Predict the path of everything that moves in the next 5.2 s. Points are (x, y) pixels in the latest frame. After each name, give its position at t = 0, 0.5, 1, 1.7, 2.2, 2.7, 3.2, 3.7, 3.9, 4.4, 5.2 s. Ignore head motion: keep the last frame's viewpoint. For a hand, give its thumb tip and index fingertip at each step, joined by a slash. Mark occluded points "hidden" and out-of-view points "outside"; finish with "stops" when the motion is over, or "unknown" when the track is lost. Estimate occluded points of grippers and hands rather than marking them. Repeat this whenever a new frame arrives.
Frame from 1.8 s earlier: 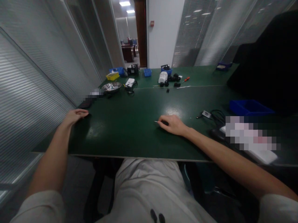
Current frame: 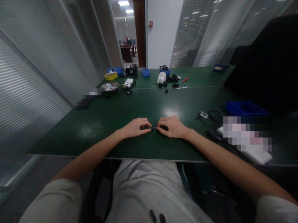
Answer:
thin metal tool: (156, 128) (156, 128) (155, 125) (154, 126) (153, 126) (153, 126) (154, 123) (157, 120) stops
small black plastic part: (152, 129) (152, 129) (153, 127) (153, 128) (153, 127) (150, 127) (150, 126) (150, 123) (149, 123) (72, 117) (70, 119)
left hand: (151, 131)/(152, 129) (151, 131)/(152, 128) (151, 128)/(154, 126) (152, 130)/(154, 127) (152, 128)/(155, 127) (148, 121)/(152, 119) (149, 123)/(152, 122) (149, 125)/(151, 123) (148, 124)/(152, 121) (73, 118)/(71, 117) (69, 119)/(69, 119)
right hand: (159, 129)/(160, 129) (158, 129)/(159, 129) (158, 127)/(158, 127) (155, 129)/(157, 128) (155, 128)/(156, 128) (155, 128)/(157, 128) (157, 125)/(157, 126) (159, 122)/(159, 123) stops

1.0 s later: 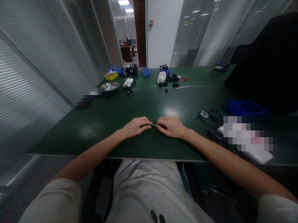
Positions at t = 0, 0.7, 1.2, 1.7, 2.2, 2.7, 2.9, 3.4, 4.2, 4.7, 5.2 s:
thin metal tool: (155, 125) (154, 126) (153, 126) (153, 125) (154, 123) (157, 119) stops
small black plastic part: (153, 127) (153, 127) (153, 127) (150, 127) (150, 125) (150, 123) (149, 122) (72, 117) stops
left hand: (151, 128)/(154, 126) (152, 130)/(154, 127) (152, 128)/(155, 127) (148, 121)/(152, 119) (148, 123)/(152, 122) (149, 124)/(151, 122) (148, 124)/(152, 121) (73, 118)/(71, 117) (69, 119)/(69, 119) stops
right hand: (158, 127)/(158, 127) (155, 128)/(157, 128) (155, 127)/(156, 128) (155, 127)/(157, 128) (157, 125)/(157, 126) (159, 121)/(159, 123) stops

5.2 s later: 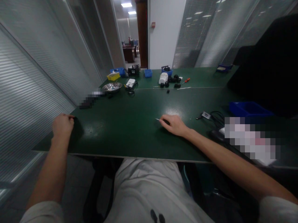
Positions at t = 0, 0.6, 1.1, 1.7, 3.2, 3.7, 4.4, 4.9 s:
thin metal tool: (158, 119) (158, 119) (157, 121) (157, 125) (155, 126) (155, 126) (154, 126) (156, 122)
small black plastic part: (75, 118) (75, 118) (94, 115) (153, 126) (154, 127) (154, 126) (151, 126) (148, 125)
left hand: (74, 119)/(73, 118) (75, 119)/(73, 119) (94, 115)/(92, 114) (152, 128)/(150, 126) (152, 129)/(156, 127) (152, 126)/(156, 127) (147, 122)/(152, 121) (148, 126)/(151, 125)
right hand: (160, 122)/(161, 123) (160, 122)/(161, 124) (159, 123)/(160, 124) (159, 126)/(160, 127) (156, 128)/(157, 127) (156, 127)/(157, 127) (157, 127)/(158, 127) (159, 124)/(160, 125)

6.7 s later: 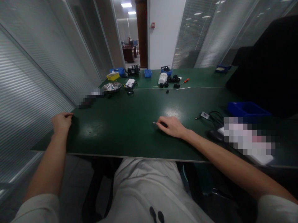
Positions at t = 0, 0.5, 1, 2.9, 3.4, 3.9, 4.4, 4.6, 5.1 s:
small black plastic part: (73, 116) (72, 117) (73, 117) (92, 114) (154, 126) stops
left hand: (73, 116)/(73, 115) (72, 116)/(72, 116) (75, 115)/(73, 117) (100, 113)/(96, 112) (154, 125)/(154, 125) (152, 127)/(154, 124) (152, 128)/(153, 125) (151, 127)/(153, 125) (151, 127)/(155, 124)

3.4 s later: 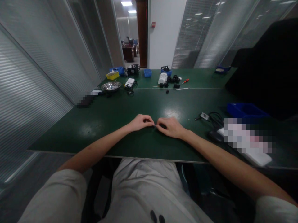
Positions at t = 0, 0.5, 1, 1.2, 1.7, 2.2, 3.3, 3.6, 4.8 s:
left hand: (154, 125)/(153, 125) (152, 128)/(154, 124) (152, 128)/(153, 126) (151, 127)/(153, 125) (151, 127)/(155, 125) (152, 127)/(155, 127) (152, 126)/(155, 128) (150, 121)/(154, 121) (147, 124)/(150, 123)

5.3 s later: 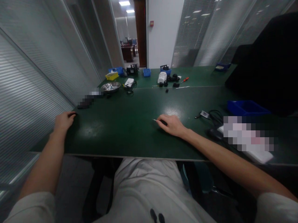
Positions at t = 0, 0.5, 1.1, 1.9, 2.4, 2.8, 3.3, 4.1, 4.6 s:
small black plastic part: (76, 114) (72, 115) (73, 115) (74, 116) (136, 120) (152, 125) stops
left hand: (78, 114)/(79, 116) (72, 116)/(72, 114) (72, 116)/(71, 114) (74, 115)/(73, 117) (134, 121)/(134, 120) (151, 127)/(152, 123) (151, 126)/(152, 125) stops

